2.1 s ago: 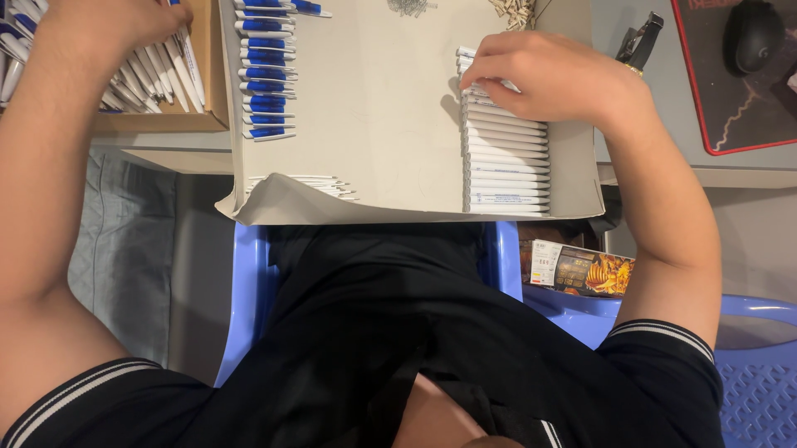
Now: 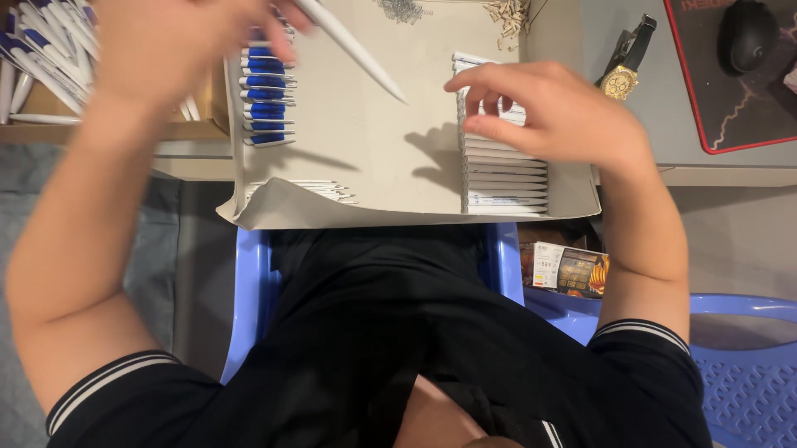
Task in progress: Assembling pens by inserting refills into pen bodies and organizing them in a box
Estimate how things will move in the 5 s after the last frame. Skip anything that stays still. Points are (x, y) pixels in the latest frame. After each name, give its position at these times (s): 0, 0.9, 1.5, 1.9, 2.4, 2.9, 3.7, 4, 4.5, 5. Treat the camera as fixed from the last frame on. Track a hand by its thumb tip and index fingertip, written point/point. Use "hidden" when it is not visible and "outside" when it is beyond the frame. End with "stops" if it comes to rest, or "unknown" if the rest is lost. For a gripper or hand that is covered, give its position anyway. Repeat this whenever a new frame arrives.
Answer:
white pen barrel: (361, 57) (441, 112) (439, 120) stops
blue pen top with white clip: (305, 6) (369, 89) (375, 121) (378, 125) (378, 122) (381, 124) (375, 121) (377, 122) (377, 124) (381, 127)
left hand: (255, 5)/(297, 40) (377, 106)/(383, 99) (363, 130)/(368, 110) (379, 134)/(388, 117) (378, 132)/(383, 124) (380, 130)/(382, 136) (383, 136)/(384, 124) (384, 136)/(387, 133) (377, 131)/(380, 140) (374, 130)/(378, 146)
right hand: (469, 124)/(452, 94) (477, 134)/(481, 139) (489, 117)/(500, 150) (488, 111)/(499, 147) (491, 116)/(502, 145) (497, 116)/(509, 147) (488, 116)/(500, 145) (489, 116)/(496, 145) (486, 117)/(492, 143) (484, 120)/(479, 135)

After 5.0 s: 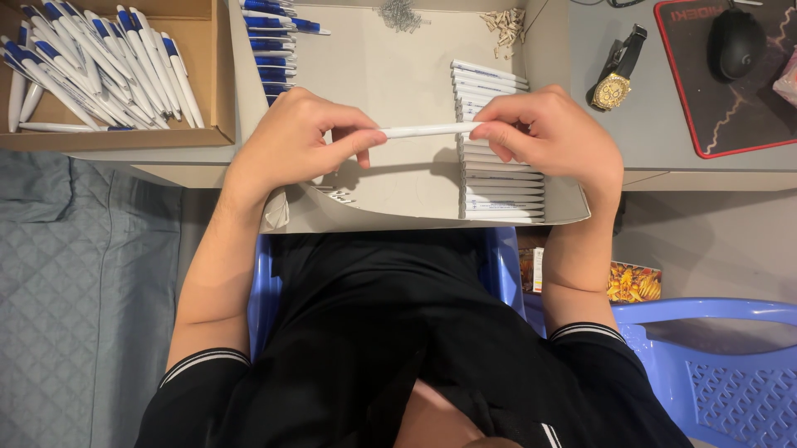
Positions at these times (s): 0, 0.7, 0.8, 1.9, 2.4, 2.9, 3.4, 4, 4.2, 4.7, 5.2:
left hand: (374, 135)/(378, 150) (373, 129)/(377, 152) (376, 128)/(391, 127) (377, 141)/(381, 131) (375, 134)/(379, 142) (372, 128)/(370, 152) (368, 124)/(379, 143) (375, 135)/(384, 117) (375, 137)/(385, 122) (375, 138)/(381, 135) (374, 133)/(376, 147)
right hand: (481, 125)/(477, 139) (485, 134)/(473, 129) (484, 130)/(473, 130) (481, 118)/(486, 144) (479, 123)/(481, 138) (481, 128)/(477, 132) (480, 134)/(477, 131) (481, 113)/(501, 148) (484, 115)/(490, 147) (482, 117)/(488, 143) (481, 123)/(479, 137)

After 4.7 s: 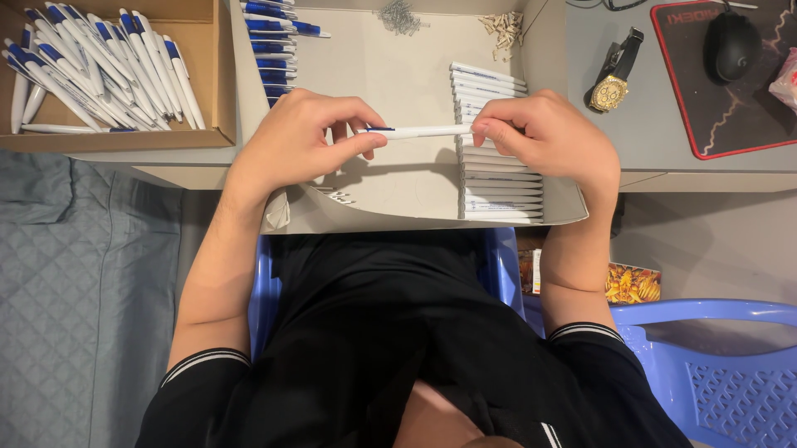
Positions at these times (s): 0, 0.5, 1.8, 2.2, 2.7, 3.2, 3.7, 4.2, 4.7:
left hand: (374, 140)/(380, 137) (373, 135)/(375, 149) (381, 144)/(391, 125) (382, 150)/(387, 130) (381, 145)/(386, 139) (377, 142)/(384, 142) (374, 133)/(378, 152) (374, 130)/(369, 158) (372, 128)/(373, 158)
right hand: (480, 119)/(486, 145) (479, 125)/(477, 140) (479, 125)/(474, 128) (479, 112)/(497, 144) (480, 116)/(484, 138) (479, 119)/(478, 136) (479, 126)/(473, 132) (477, 135)/(473, 129) (476, 139)/(473, 128)

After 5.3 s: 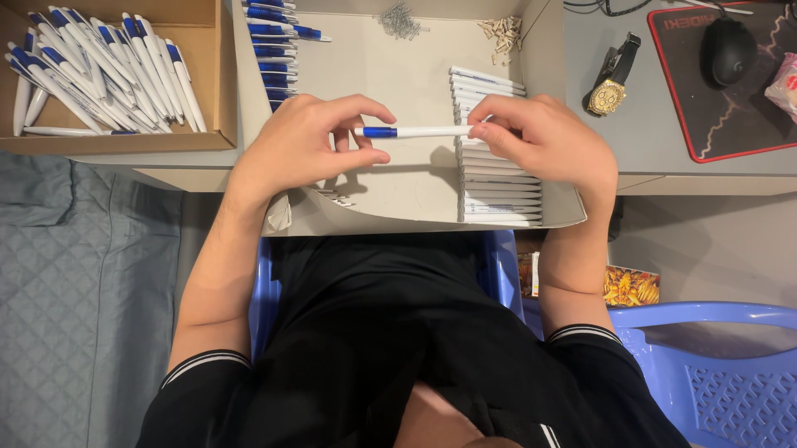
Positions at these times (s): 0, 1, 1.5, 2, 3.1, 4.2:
blue pen top with white clip: (379, 132) (380, 135) (379, 135) (380, 136) (389, 136) (360, 110)
left hand: (379, 158)/(388, 124) (381, 150)/(386, 137) (377, 144)/(385, 144) (376, 142)/(382, 151) (374, 133)/(375, 156) (351, 117)/(361, 111)
right hand: (480, 126)/(474, 135) (478, 120)/(482, 144) (478, 127)/(475, 137) (478, 135)/(476, 135) (479, 144)/(474, 130) (485, 138)/(484, 131)

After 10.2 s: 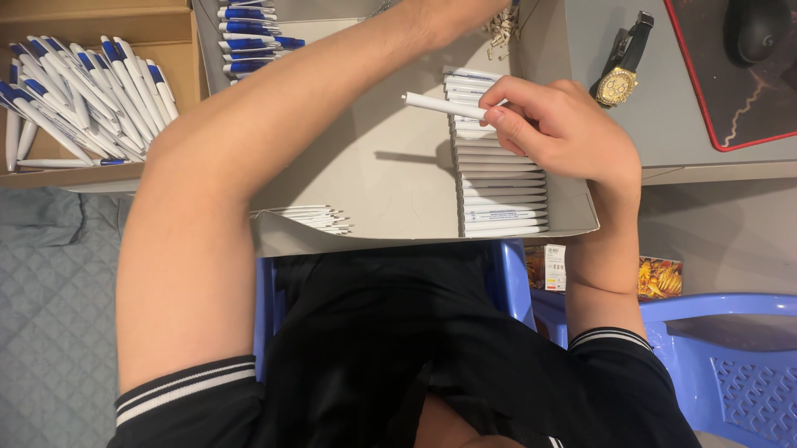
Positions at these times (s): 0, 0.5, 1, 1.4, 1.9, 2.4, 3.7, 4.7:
white pen barrel: (453, 108) (451, 110) (455, 108) (454, 110) (455, 112) (460, 101) (445, 94) (436, 134)
right hand: (493, 111)/(494, 120) (492, 114)/(494, 122) (494, 113)/(496, 121) (494, 114)/(498, 123) (494, 116)/(497, 125) (499, 108)/(500, 119) (492, 91)/(488, 91) (449, 143)/(436, 130)

